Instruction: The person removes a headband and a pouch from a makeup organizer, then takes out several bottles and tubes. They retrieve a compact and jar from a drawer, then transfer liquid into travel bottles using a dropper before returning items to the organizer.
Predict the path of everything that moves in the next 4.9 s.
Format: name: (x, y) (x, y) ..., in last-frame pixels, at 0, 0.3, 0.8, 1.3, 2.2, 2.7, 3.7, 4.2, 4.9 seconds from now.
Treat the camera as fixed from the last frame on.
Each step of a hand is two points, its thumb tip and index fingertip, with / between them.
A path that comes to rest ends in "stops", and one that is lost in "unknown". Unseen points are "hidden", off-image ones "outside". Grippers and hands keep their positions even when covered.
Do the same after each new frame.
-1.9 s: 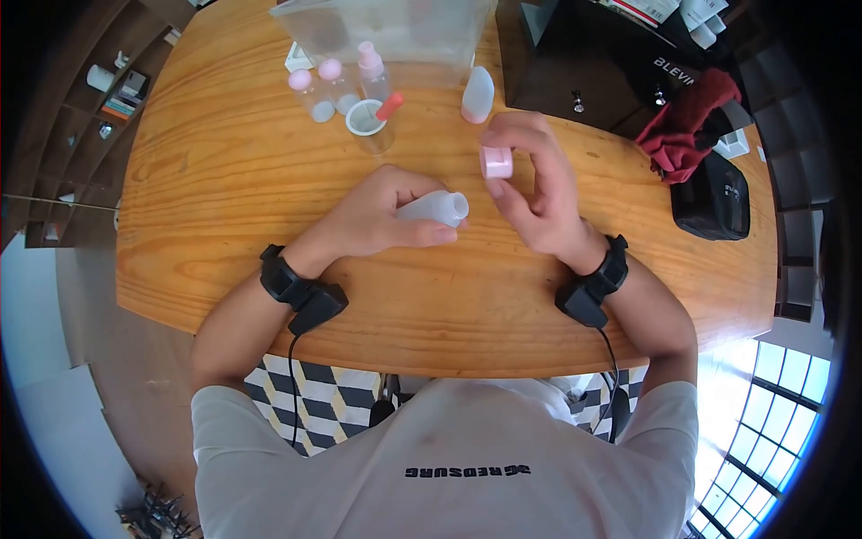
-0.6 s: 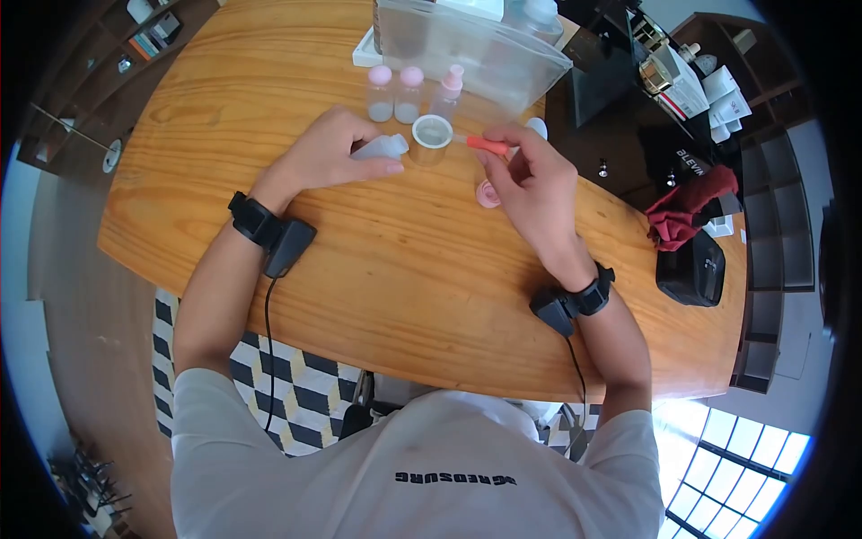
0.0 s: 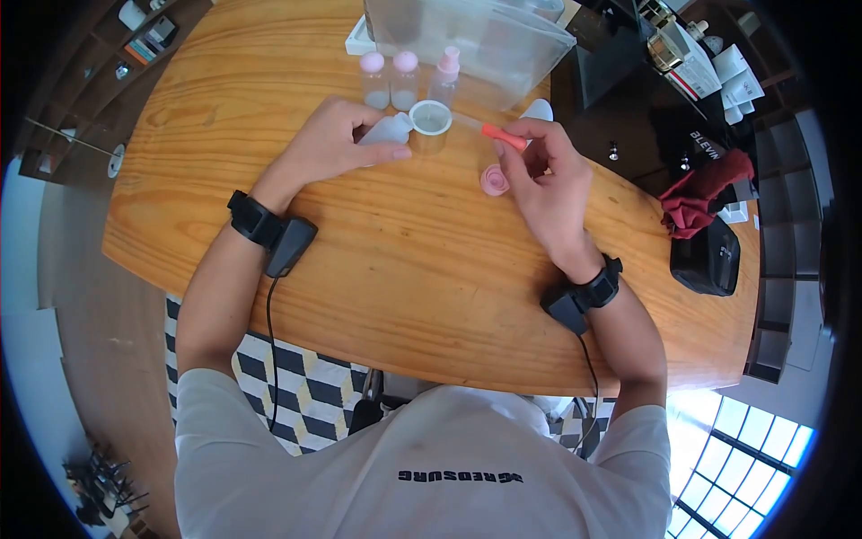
frosted squeeze tube: (385, 132) (389, 133) (395, 141) (385, 143) (533, 239) (516, 243) (507, 245) stops
pink squeeze tube cap: (494, 179) (494, 179) (494, 179) (494, 179) (578, 203) (539, 235) (518, 240) stops
dropper with red bulb: (488, 131) (486, 132) (472, 142) (473, 123) (449, 120) stops
left hand: (406, 154)/(372, 149) (408, 159)/(373, 149) (406, 172)/(389, 149) (405, 170)/(371, 157) (524, 275)/(503, 258) (518, 268)/(501, 244) (509, 277)/(468, 252) (509, 277)/(470, 252) (508, 275)/(487, 249)
right hand: (497, 143)/(506, 131) (497, 146)/(507, 131) (488, 155)/(491, 139) (498, 142)/(501, 114) (568, 201)/(572, 192) (530, 249)/(533, 220) (542, 274)/(551, 216) (522, 265)/(520, 221) (515, 273)/(524, 226)

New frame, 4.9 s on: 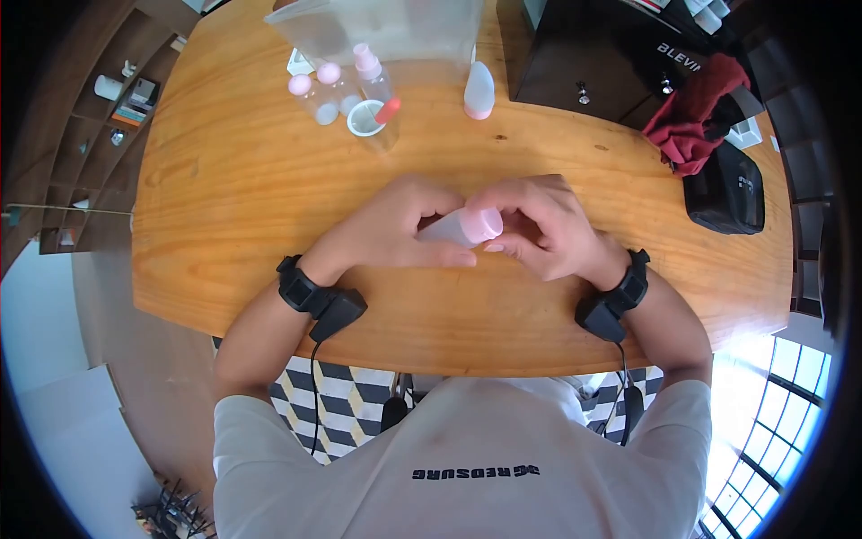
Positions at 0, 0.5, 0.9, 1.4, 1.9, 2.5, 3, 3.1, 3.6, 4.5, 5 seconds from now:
frosted squeeze tube: (447, 229) (447, 232) (446, 193) (460, 144) (442, 126) (421, 91) stops
pink squeeze tube cap: (482, 224) (487, 231) (492, 192) (468, 168) (448, 149) (432, 115) stops
clear spray bottle body: (376, 84) (376, 84) (376, 84) (376, 84) (376, 84) (376, 84) (376, 84) (376, 84) (423, 121) (453, 243) (451, 212)
pink spray pump top: (365, 58) (365, 58) (365, 58) (365, 58) (365, 58) (365, 58) (365, 58) (365, 58) (465, 63) (487, 186) (480, 168)
left hand: (475, 259)/(455, 235) (468, 267)/(448, 246) (471, 224)/(456, 198) (435, 168)/(435, 165) (420, 175)/(430, 160) (347, 150)/(362, 151) (320, 116)/(343, 147) (315, 117)/(344, 148) (394, 160)/(358, 144) (457, 261)/(453, 244) (454, 244)/(444, 229)
right hand: (484, 255)/(478, 204) (475, 253)/(495, 221) (477, 209)/(487, 190) (443, 171)/(464, 139) (454, 172)/(475, 158) (449, 168)/(447, 127) (376, 47)/(361, 34) (365, 47)/(349, 36) (432, 67)/(438, 36) (438, 213)/(469, 193) (475, 202)/(466, 173)

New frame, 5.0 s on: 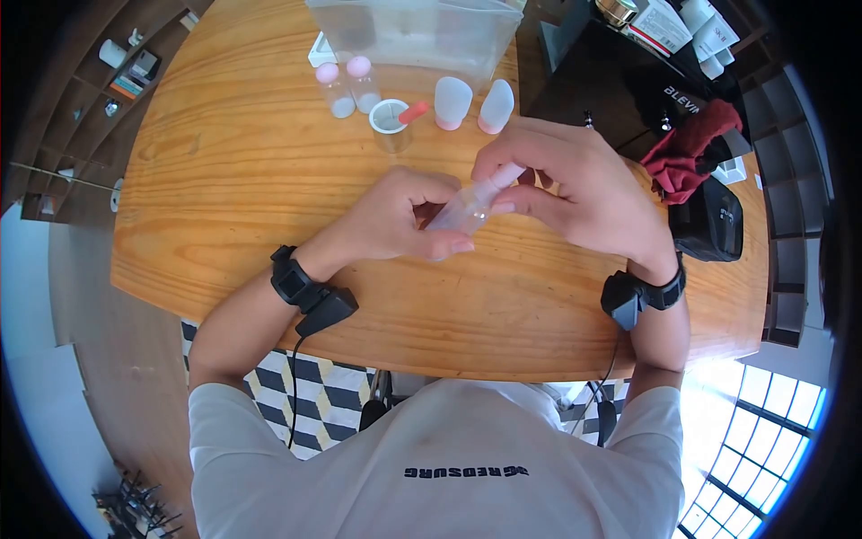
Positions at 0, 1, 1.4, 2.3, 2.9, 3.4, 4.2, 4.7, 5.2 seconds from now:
dropper with red bulb: (408, 115) (408, 115) (408, 115) (403, 111) (428, 119) (434, 109) (427, 113) (406, 84) (390, 123)
clear spray bottle body: (458, 217) (467, 234) (472, 247) (402, 159) (345, 133) (348, 134) (362, 140) stops
pink spray pump top: (504, 177) (570, 87) (420, 40) (420, 75) (420, 98) stops
left hand: (467, 245)/(455, 231) (458, 271)/(451, 248) (458, 280)/(453, 256) (398, 196)/(387, 177) (351, 151)/(320, 147) (353, 151)/(320, 149) (369, 168)/(328, 145) (357, 173)/(321, 156) (357, 172)/(324, 156)
right hand: (498, 207)/(494, 179) (565, 113)/(541, 80) (418, 55)/(409, 41) (421, 111)/(413, 95) (445, 127)/(448, 114) (448, 117)/(458, 107) (445, 116)/(448, 104) (418, 83)/(428, 69) (440, 108)/(413, 88)

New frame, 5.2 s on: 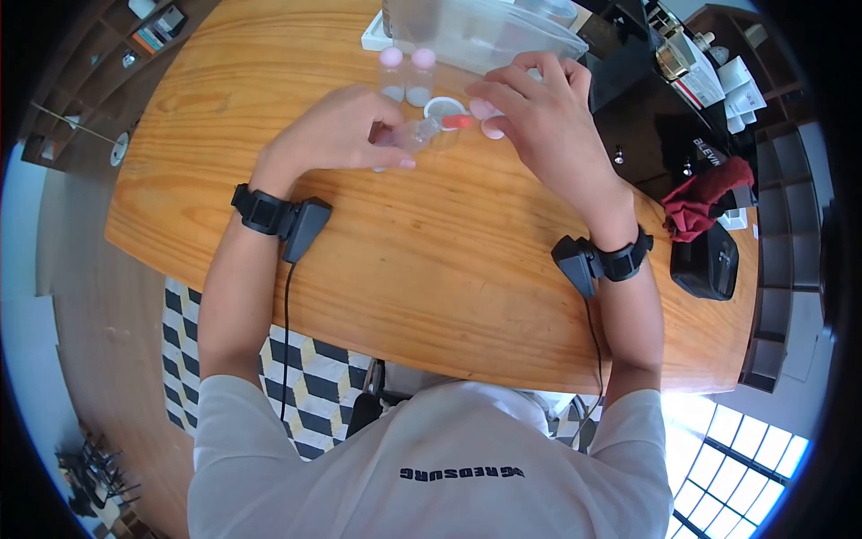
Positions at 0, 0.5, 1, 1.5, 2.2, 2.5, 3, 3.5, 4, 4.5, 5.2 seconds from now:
clear spray bottle body: (405, 137) (395, 124) (398, 118) (405, 126) (451, 212) (448, 210) (448, 211) (448, 215) (449, 217) (487, 62) (464, 90)
pink spray pump top: (483, 108) (501, 89) (536, 58) (494, 97) (514, 189) (507, 184) (502, 190) (508, 190) (515, 195) (578, 56) (477, 69)
left hand: (402, 163)/(370, 140) (405, 142)/(378, 131) (402, 140)/(380, 129) (412, 151)/(382, 132) (458, 241)/(441, 223) (456, 238)/(428, 216) (460, 239)/(430, 221) (459, 239)/(439, 227) (466, 234)/(437, 229) (390, 58)/(384, 46) (421, 87)/(422, 52)
right hand: (500, 117)/(481, 93) (510, 99)/(503, 83) (529, 80)/(524, 52) (495, 111)/(488, 77) (507, 240)/(502, 163) (501, 222)/(487, 135) (508, 211)/(491, 119) (498, 211)/(505, 162) (499, 220)/(511, 190) (549, 81)/(535, 43) (493, 75)/(482, 61)

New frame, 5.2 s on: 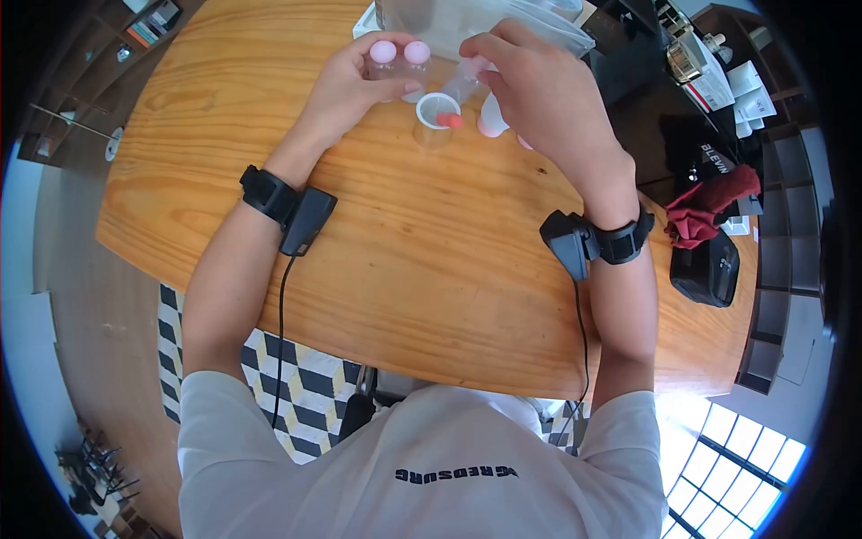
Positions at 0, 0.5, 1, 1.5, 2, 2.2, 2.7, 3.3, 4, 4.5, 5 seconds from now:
dropper with red bulb: (446, 120) (446, 120) (446, 120) (446, 120) (446, 120) (446, 120) (446, 120) (442, 151) stops
small clear travel bottle: (382, 67) (369, 75) (382, 140) (382, 91) (377, 63) stops
small clear travel bottle: (414, 77) (401, 89) (398, 180) (419, 188) (484, 173) (509, 161) (550, 175) (539, 201) (508, 257) (471, 229) (443, 234)
round pink bottle cap: (416, 53) (402, 58) (409, 152) (436, 169) (509, 144) (541, 131) (588, 151) (561, 178) (548, 244) (520, 222) (494, 202)
small white-rimmed cup: (436, 119) (436, 119) (436, 119) (436, 119) (436, 119) (436, 119) (436, 119) (446, 146) stops
left hand: (414, 82)/(416, 45) (395, 92)/(402, 53) (381, 189)/(416, 144) (399, 119)/(415, 80) (396, 80)/(399, 33) (400, 82)/(389, 20) (452, 135)/(439, 69) (436, 171)/(453, 87) (511, 298)/(499, 255) (503, 255)/(473, 245) (480, 247)/(439, 251)
right hand: (491, 71)/(480, 55) (486, 62)/(470, 33) (479, 153)/(474, 128) (446, 175)/(456, 156) (512, 153)/(523, 130) (543, 141)/(555, 116) (591, 156)/(601, 129) (572, 180)/(582, 159) (551, 258)/(557, 232) (485, 196)/(524, 222) (482, 225)/(495, 207)

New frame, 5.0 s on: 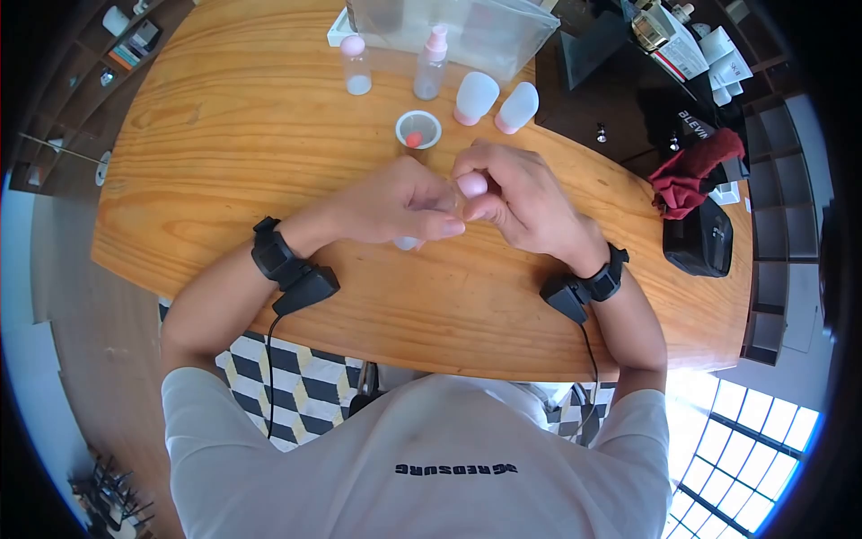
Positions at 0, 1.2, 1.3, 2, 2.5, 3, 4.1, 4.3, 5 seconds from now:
dropper with red bulb: (414, 139) (414, 139) (414, 139) (444, 137) (457, 131) (466, 126) (434, 118) stops
small clear travel bottle: (426, 222) (386, 208) (370, 182) (366, 144) (365, 140) (369, 136) (378, 155) (379, 164) (396, 207)
round pink bottle cap: (471, 185) (455, 160) (456, 158) (459, 157) (459, 157) (459, 157) (459, 157) (459, 158) (428, 195)
left hand: (461, 230)/(422, 239) (378, 254)/(398, 228) (363, 232)/(385, 204) (369, 175)/(365, 161) (374, 165)/(350, 151) (377, 168)/(358, 150) (381, 189)/(364, 169) (377, 197)/(365, 172) (407, 245)/(397, 219)
right hand: (462, 208)/(473, 189) (458, 176)/(464, 163) (454, 177)/(463, 166) (454, 150)/(459, 130) (478, 136)/(482, 123) (489, 137)/(498, 119) (456, 145)/(469, 104) (451, 169)/(463, 132) (421, 229)/(426, 179)

